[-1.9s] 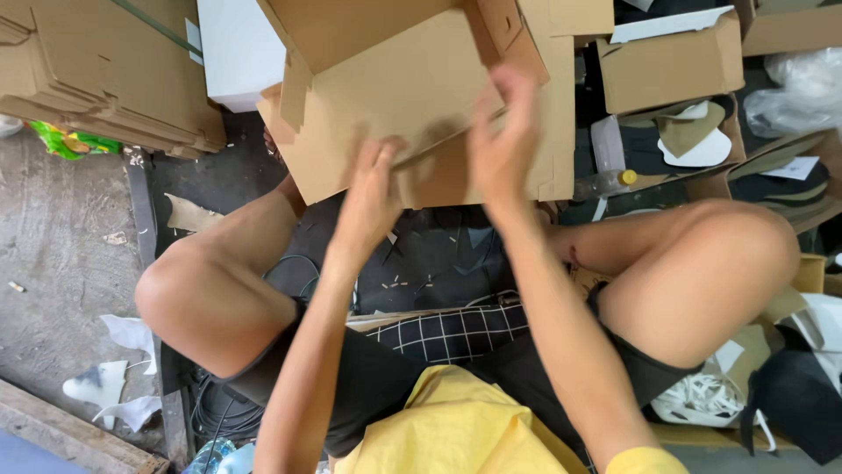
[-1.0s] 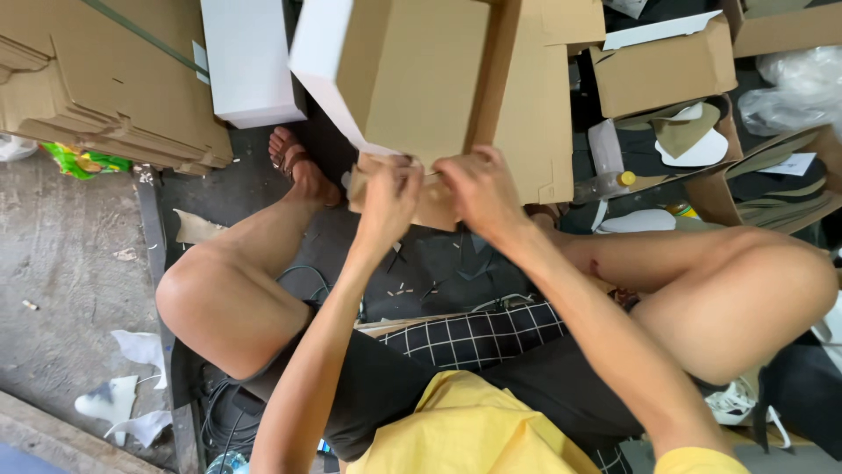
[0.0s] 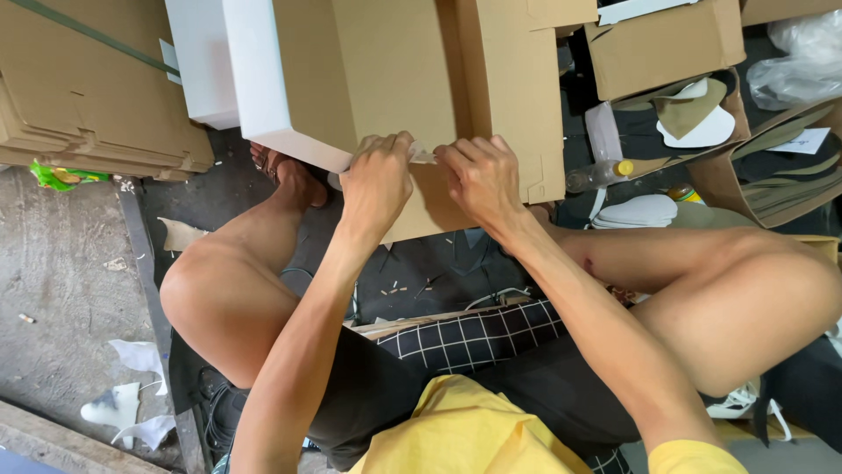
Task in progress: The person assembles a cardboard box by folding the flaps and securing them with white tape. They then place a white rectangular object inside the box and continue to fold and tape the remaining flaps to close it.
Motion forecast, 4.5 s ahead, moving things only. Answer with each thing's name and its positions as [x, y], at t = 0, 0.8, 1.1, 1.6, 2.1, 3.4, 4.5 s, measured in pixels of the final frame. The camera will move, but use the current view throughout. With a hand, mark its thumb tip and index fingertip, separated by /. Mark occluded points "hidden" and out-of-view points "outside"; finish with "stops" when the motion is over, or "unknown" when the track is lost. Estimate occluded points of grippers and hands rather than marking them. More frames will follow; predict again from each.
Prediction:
white cardboard shoebox with brown interior: [375, 76] [379, 88] [380, 89] [386, 84] [381, 91] [391, 96] [395, 105]
left hand: [408, 153]/[408, 148] [397, 177]/[421, 154] [401, 170]/[425, 159] [402, 168]/[415, 162] [403, 168]/[421, 154] [467, 162]/[488, 158] [481, 166]/[501, 148]
right hand: [448, 157]/[441, 158] [443, 159]/[440, 162] [443, 162]/[440, 164] [445, 162]/[442, 161] [438, 166]/[439, 167] [500, 188]/[496, 175] [496, 185]/[504, 161]

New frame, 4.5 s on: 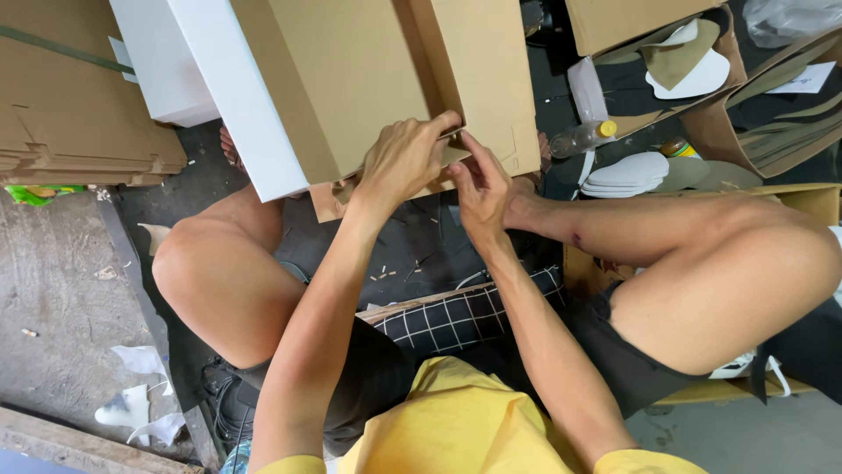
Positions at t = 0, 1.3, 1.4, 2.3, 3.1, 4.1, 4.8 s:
white cardboard shoebox with brown interior: [335, 86] [348, 87] [344, 88] [363, 83] [386, 111] [384, 114] [382, 106]
left hand: [438, 142]/[458, 120] [445, 139]/[461, 113] [451, 140]/[457, 115] [341, 186]/[335, 177] [352, 206]/[344, 191] [343, 194]/[349, 205] [344, 197]/[333, 184]
right hand: [456, 161]/[464, 135] [458, 143]/[463, 109] [457, 142]/[456, 108] [333, 178]/[372, 179] [327, 173]/[365, 176] [329, 174]/[365, 177] [359, 164]/[370, 179]

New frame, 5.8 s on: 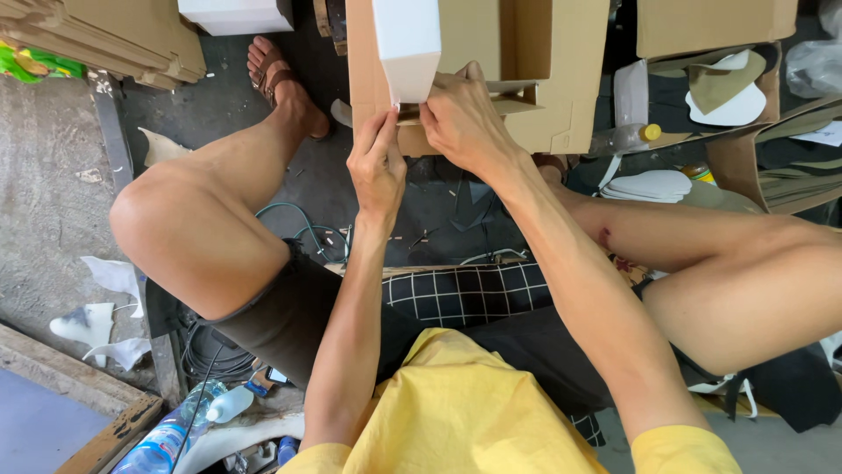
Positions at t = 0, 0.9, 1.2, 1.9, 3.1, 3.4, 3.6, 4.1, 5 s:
white cardboard shoebox with brown interior: [464, 37] [464, 35] [473, 24] [552, 43] [540, 63] [545, 60] [554, 57] [561, 50] [563, 46]
left hand: [390, 125]/[396, 108] [385, 106]/[387, 110] [390, 105]/[382, 82] [417, 49]/[424, 52] [434, 177]/[427, 158] [447, 168]/[447, 160] [457, 165]/[450, 150] [461, 133]/[462, 137] [447, 130]/[454, 141]
right hand: [430, 99]/[435, 118] [401, 97]/[417, 97] [411, 94]/[411, 66] [436, 19]/[433, 14] [474, 167]/[466, 159] [464, 169]/[468, 167] [465, 163]/[470, 151] [475, 142]/[467, 151] [488, 153]/[485, 160]

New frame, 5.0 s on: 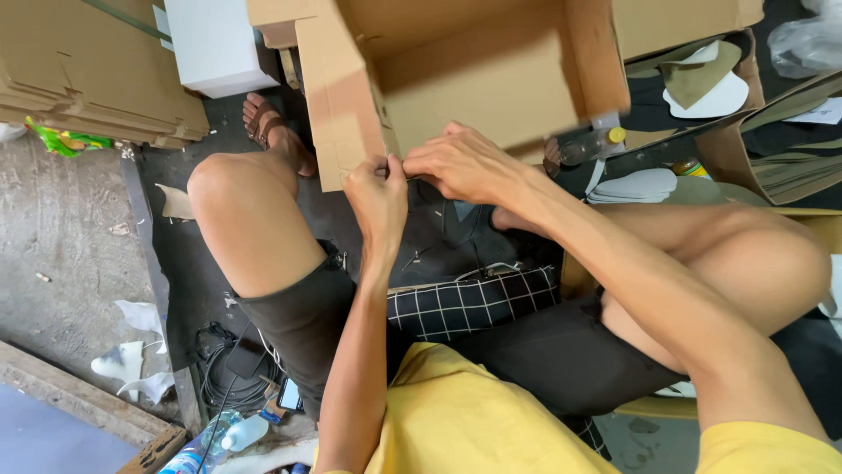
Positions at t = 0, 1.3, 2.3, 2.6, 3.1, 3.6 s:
white cardboard shoebox with brown interior: [480, 72] [371, 7] outside outside outside [349, 20]
left hand: [390, 160]/[400, 169] [312, 103]/[286, 64] outside outside [314, 15]/[295, 47] [314, 80]/[303, 91]
right hand: [429, 176]/[426, 182] [481, 105]/[522, 48] outside outside outside [488, 44]/[508, 22]

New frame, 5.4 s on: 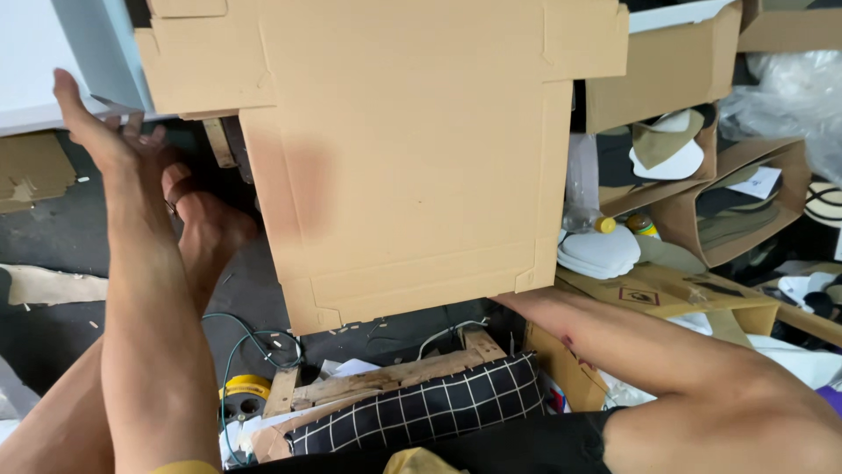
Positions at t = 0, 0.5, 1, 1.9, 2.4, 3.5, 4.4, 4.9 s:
white cardboard shoebox with brown interior: [59, 55] [20, 83] stops
flat brown die-cut cardboard box blank: [410, 92] [410, 92] [410, 92] [447, 96] [440, 83] [440, 104] [442, 90] [441, 78]
left hand: [59, 77]/[96, 98] [112, 198]/[142, 191] [228, 361]/[209, 327] [397, 292]/[391, 232] [391, 266]/[386, 226] [384, 268]/[385, 260] [321, 265]/[291, 245] [352, 243]/[305, 226]
right hand: [540, 302]/[537, 307] [489, 237]/[462, 199] unknown

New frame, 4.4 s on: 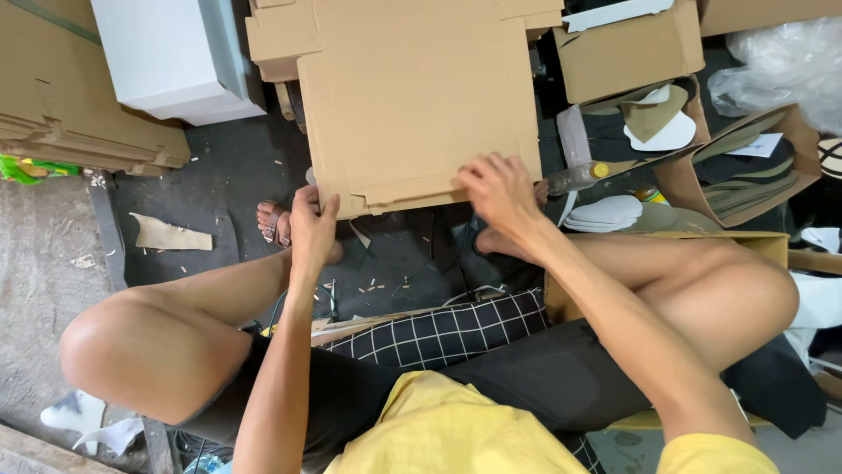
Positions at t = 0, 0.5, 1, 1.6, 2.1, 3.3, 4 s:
flat brown die-cut cardboard box blank: [413, 63] [415, 59] [417, 49] [417, 62] [413, 69] [425, 70] [423, 78]
left hand: [335, 199]/[315, 186] [358, 183]/[324, 169] [355, 167]/[320, 162] [349, 163]/[318, 159] [378, 168]/[323, 146] [369, 148]/[359, 142] [359, 226]/[358, 223]
right hand: [465, 190]/[465, 182] [501, 155]/[532, 143] [506, 148]/[549, 122] [506, 159]/[511, 145] [474, 157]/[495, 116] [487, 155]/[499, 117] [526, 206]/[506, 177]

